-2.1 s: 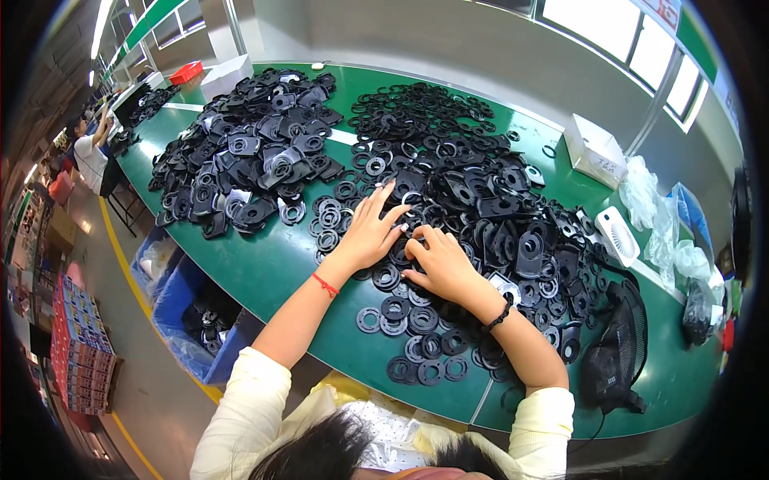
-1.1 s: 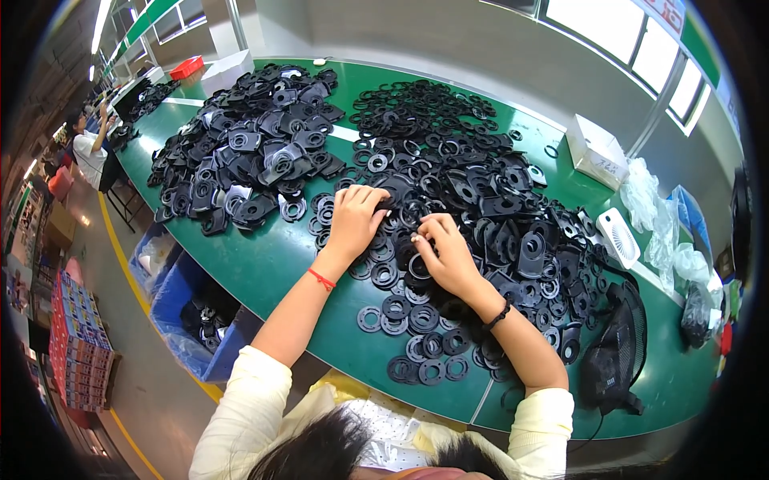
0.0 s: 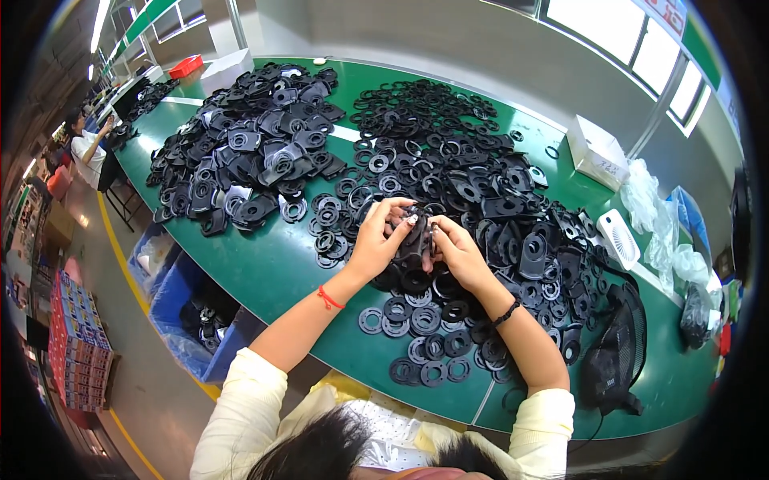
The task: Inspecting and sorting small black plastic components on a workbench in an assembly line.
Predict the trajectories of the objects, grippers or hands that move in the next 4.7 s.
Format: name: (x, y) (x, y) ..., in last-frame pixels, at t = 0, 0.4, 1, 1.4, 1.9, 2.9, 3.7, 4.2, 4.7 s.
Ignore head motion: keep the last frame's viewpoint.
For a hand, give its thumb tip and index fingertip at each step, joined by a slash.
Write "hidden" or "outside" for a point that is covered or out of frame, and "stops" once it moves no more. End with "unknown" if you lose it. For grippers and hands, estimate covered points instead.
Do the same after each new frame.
black plastic plate with round hole: (412, 234) (408, 242) (407, 244) (407, 244) (410, 244) (414, 251) (415, 251) (416, 250) (419, 230)
thin black plastic ring: hidden (424, 240) (426, 248) (435, 230) (435, 227) (424, 237) (420, 243) stops
left hand: (409, 222)/(412, 204) (403, 216)/(415, 224) (407, 215)/(415, 223) (403, 215)/(411, 221) (405, 215)/(419, 215) (409, 223)/(425, 216) (414, 228)/(410, 230) (415, 230)/(409, 231) (416, 227)/(419, 211)
right hand: (432, 227)/(420, 230) (417, 245)/(419, 233) (416, 247)/(420, 237) (429, 231)/(437, 212) (442, 219)/(436, 215) (436, 226)/(437, 220) (431, 231)/(427, 229) (429, 233)/(429, 238) (426, 232)/(425, 245)

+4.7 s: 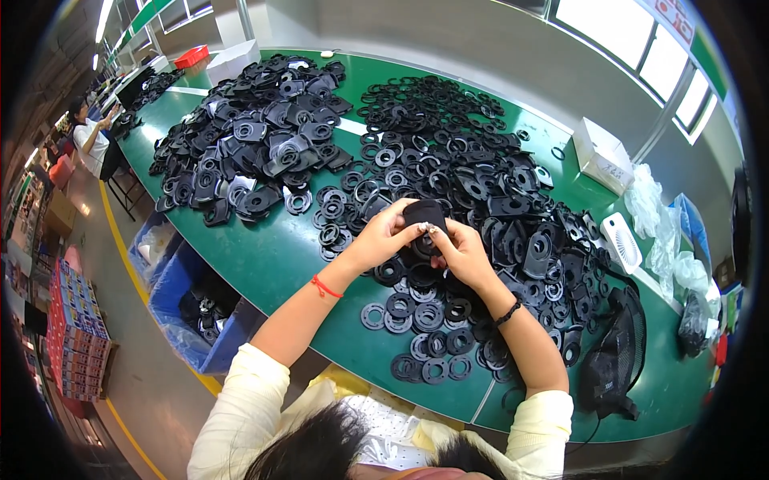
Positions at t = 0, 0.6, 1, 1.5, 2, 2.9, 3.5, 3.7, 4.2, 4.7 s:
thin black plastic ring: (427, 244) (426, 244) (429, 243) (422, 232) (423, 229) (433, 222) (429, 230) (428, 231) hidden hidden
left hand: (421, 223)/(424, 207) (423, 225)/(430, 210) (426, 222)/(429, 204) (415, 212)/(422, 219) (413, 210)/(419, 218) (419, 218)/(422, 227) (415, 220)/(415, 217) (415, 221)/(414, 219) (292, 159)/(305, 159) (385, 236)/(391, 200)
right hand: (431, 228)/(429, 241) (434, 227)/(432, 246) (438, 226)/(439, 248) (432, 230)/(430, 232) (438, 224)/(445, 215) (449, 218)/(449, 216) (423, 250)/(417, 243) (424, 251)/(419, 244) (426, 238)/(420, 222) (410, 268)/(411, 243)

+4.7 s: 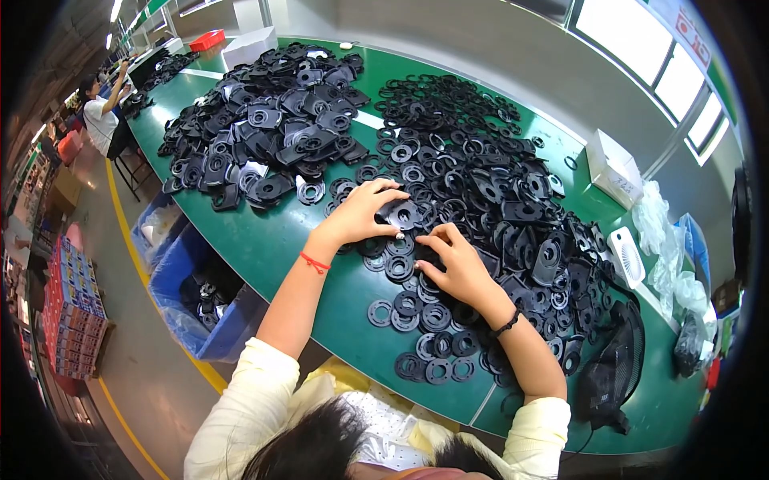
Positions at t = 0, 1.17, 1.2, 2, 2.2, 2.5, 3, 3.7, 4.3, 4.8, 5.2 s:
black plastic plate with round hole: (401, 215) (418, 241) (416, 241) (404, 209) (407, 211) (410, 214) (431, 231) (433, 242) (433, 244) (436, 207) (444, 228)
thin black plastic ring: hidden hidden hidden (458, 228) (463, 227) (449, 240) (442, 221) (439, 234) (439, 238) (439, 219) (438, 243)
left hand: (396, 232)/(406, 197) (424, 216)/(428, 225) (426, 220)/(429, 227) (402, 189)/(403, 191) (405, 193)/(407, 191) (408, 196)/(411, 195) (416, 199)/(430, 209) (431, 223)/(438, 217) (435, 223)/(437, 221) (425, 204)/(427, 189) (435, 223)/(441, 200)
right hand: (420, 266)/(423, 241) (435, 246)/(439, 237) (431, 251)/(433, 240) (463, 223)/(466, 221) (470, 217)/(468, 215) (462, 220)/(458, 211) (461, 218)/(455, 208) (453, 224)/(451, 220) (453, 225)/(453, 228) (452, 229)/(455, 233) (450, 230)/(444, 224)

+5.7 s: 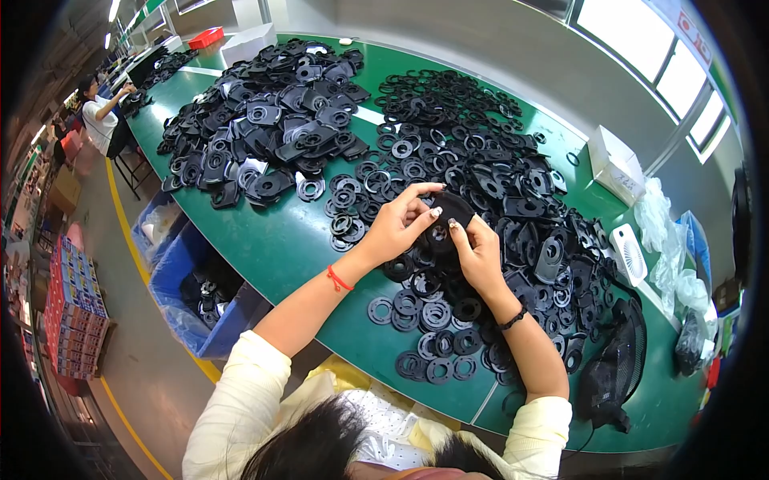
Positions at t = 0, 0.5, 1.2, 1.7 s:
black plastic plate with round hole: (447, 222) (445, 221) (397, 172) hidden
thin black plastic ring: (439, 234) (433, 224) (389, 181) hidden
left hand: (436, 212)/(440, 191) (429, 206)/(429, 213) (374, 168)/(379, 174) (387, 193)/(387, 179)
right hand: (452, 224)/(449, 217) (450, 224)/(468, 194) (456, 218)/(457, 202) (424, 254)/(428, 236)

